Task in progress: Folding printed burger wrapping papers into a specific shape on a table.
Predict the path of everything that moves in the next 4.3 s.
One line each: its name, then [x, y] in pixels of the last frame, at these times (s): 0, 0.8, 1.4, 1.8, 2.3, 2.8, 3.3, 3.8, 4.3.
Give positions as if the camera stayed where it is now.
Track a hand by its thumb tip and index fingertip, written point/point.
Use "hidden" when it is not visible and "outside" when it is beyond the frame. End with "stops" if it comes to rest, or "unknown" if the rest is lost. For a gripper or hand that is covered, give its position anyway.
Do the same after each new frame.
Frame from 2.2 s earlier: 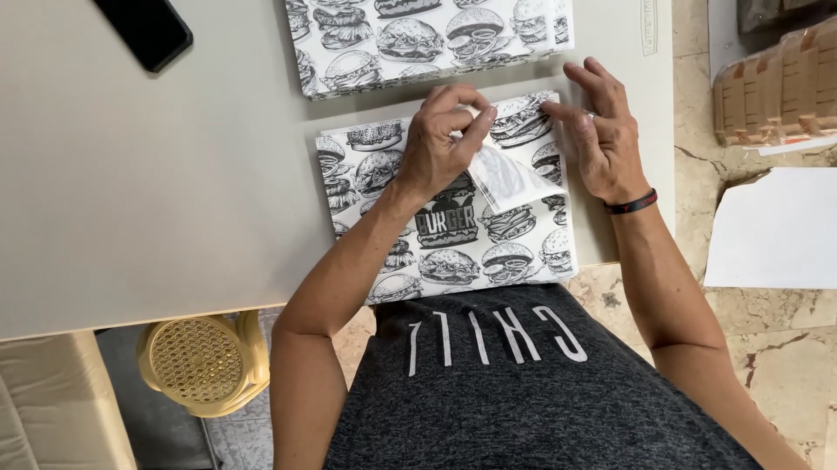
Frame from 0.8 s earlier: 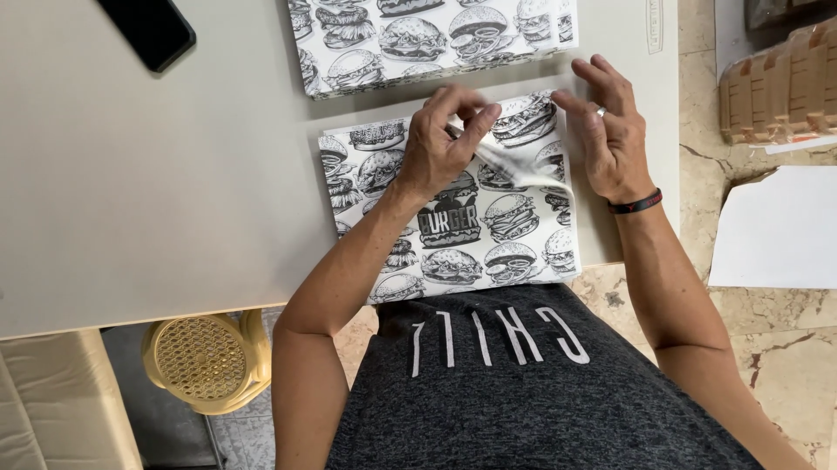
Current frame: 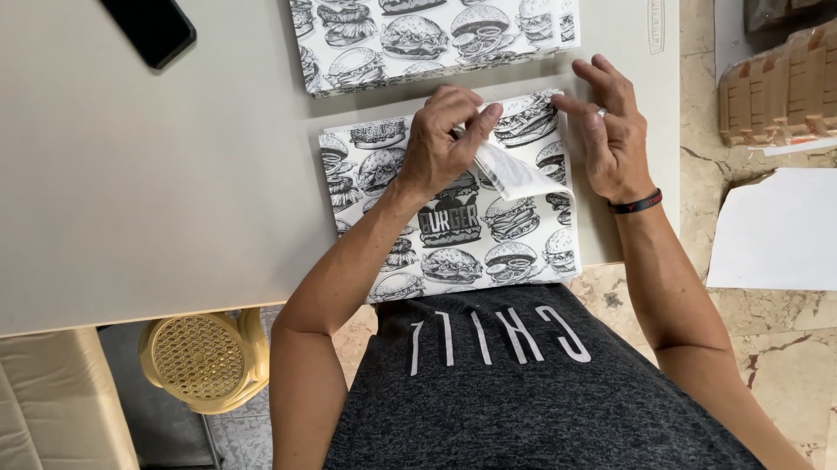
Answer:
right hand: [590, 114]/[556, 101] [590, 113]/[556, 98] [566, 135]/[535, 107] [584, 116]/[551, 103] [584, 121]/[556, 90] [579, 116]/[548, 103] [592, 113]/[556, 100] [567, 127]/[536, 111] [583, 115]/[551, 102]

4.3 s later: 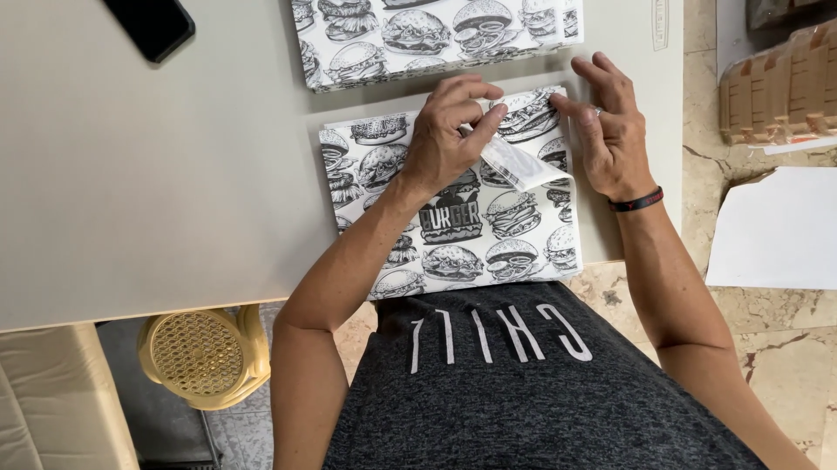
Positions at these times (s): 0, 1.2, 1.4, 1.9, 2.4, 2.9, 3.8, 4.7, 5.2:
left hand: [500, 113]/[489, 136] [499, 116]/[482, 133] [494, 114]/[486, 130] [502, 113]/[489, 136] [500, 112]/[490, 134] [502, 114]/[495, 126] [502, 115]/[492, 129] [506, 123]/[505, 95] [490, 110]/[501, 106]
right hand: [586, 112]/[554, 98] [575, 122]/[548, 96] [593, 110]/[560, 94] [572, 115]/[545, 100] [588, 108]/[556, 95] [572, 116]/[543, 100] [570, 122]/[541, 100] [543, 125]/[567, 138] [550, 180]/[519, 171]

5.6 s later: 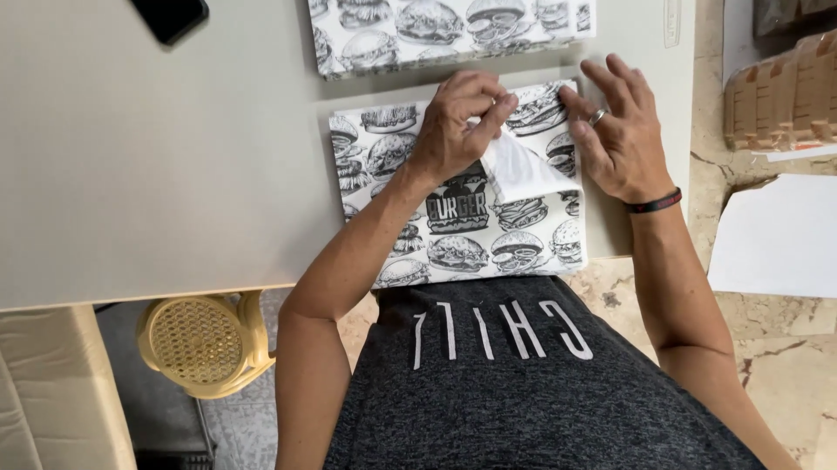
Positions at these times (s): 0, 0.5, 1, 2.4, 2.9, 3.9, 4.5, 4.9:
left hand: [511, 108]/[499, 134] [513, 101]/[502, 85] [517, 108]/[505, 128] [521, 111]/[505, 89] [520, 109]/[499, 135] [516, 114]/[508, 115] [519, 116]/[506, 137] [516, 111]/[511, 112]
right hand: [576, 127]/[562, 93] [605, 112]/[575, 82] [578, 119]/[553, 98] [607, 107]/[578, 82] [582, 118]/[559, 90] [592, 117]/[571, 109] [576, 126]/[568, 87] [604, 119]/[581, 79]

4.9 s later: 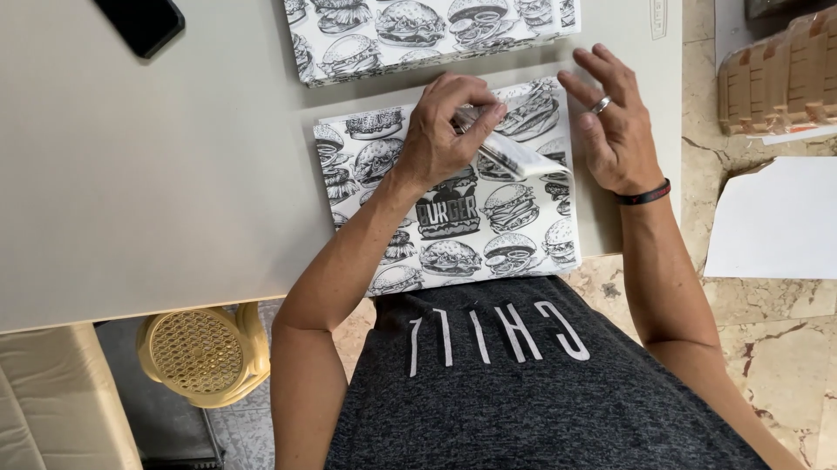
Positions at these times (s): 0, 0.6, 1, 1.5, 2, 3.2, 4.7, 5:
left hand: [499, 111]/[494, 112] [501, 112]/[487, 132] [492, 106]/[488, 111] [502, 113]/[488, 127] [503, 110]/[484, 136] [501, 107]/[485, 88] [500, 107]/[484, 128] [500, 107]/[484, 114]
right hand: [587, 118]/[562, 77] [562, 127]/[542, 90] [581, 116]/[558, 85] [564, 129]/[545, 84] [572, 117]/[551, 89] [584, 110]/[558, 79] [560, 122]/[539, 89] [587, 104]/[558, 84]

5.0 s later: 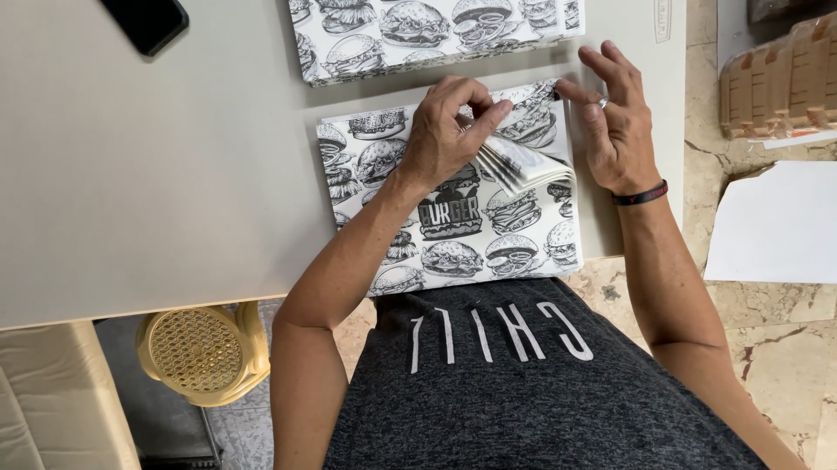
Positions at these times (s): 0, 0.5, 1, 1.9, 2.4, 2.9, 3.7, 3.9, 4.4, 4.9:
left hand: [502, 109]/[487, 116] [507, 112]/[488, 135] [507, 113]/[484, 130] [510, 116]/[495, 118] [510, 118]/[493, 122] [508, 116]/[493, 121] [499, 114]/[487, 136] stops
right hand: [590, 107]/[560, 86] [576, 113]/[550, 91] [588, 117]/[567, 73] [589, 115]/[567, 72] [589, 116]/[568, 75] [588, 115]/[566, 73] [578, 116]/[555, 91] [575, 113]/[554, 90] [563, 119]/[545, 90] [548, 106]/[561, 72]

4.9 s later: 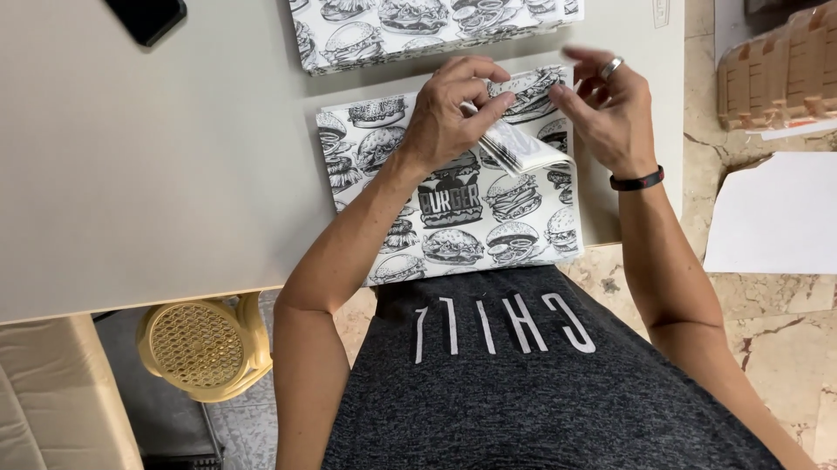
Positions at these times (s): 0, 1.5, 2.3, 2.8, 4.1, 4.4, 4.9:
left hand: [505, 98]/[489, 119] [506, 96]/[497, 111] [509, 114]/[506, 108] [504, 104]/[488, 122] [512, 105]/[490, 116] [511, 107]/[500, 95] [512, 115]/[506, 109]
right hand: [550, 87]/[563, 53] [559, 101]/[564, 78] [540, 105]/[556, 113] [545, 102]/[557, 108] [581, 104]/[583, 49] [553, 104]/[568, 115] [542, 110]/[561, 118]

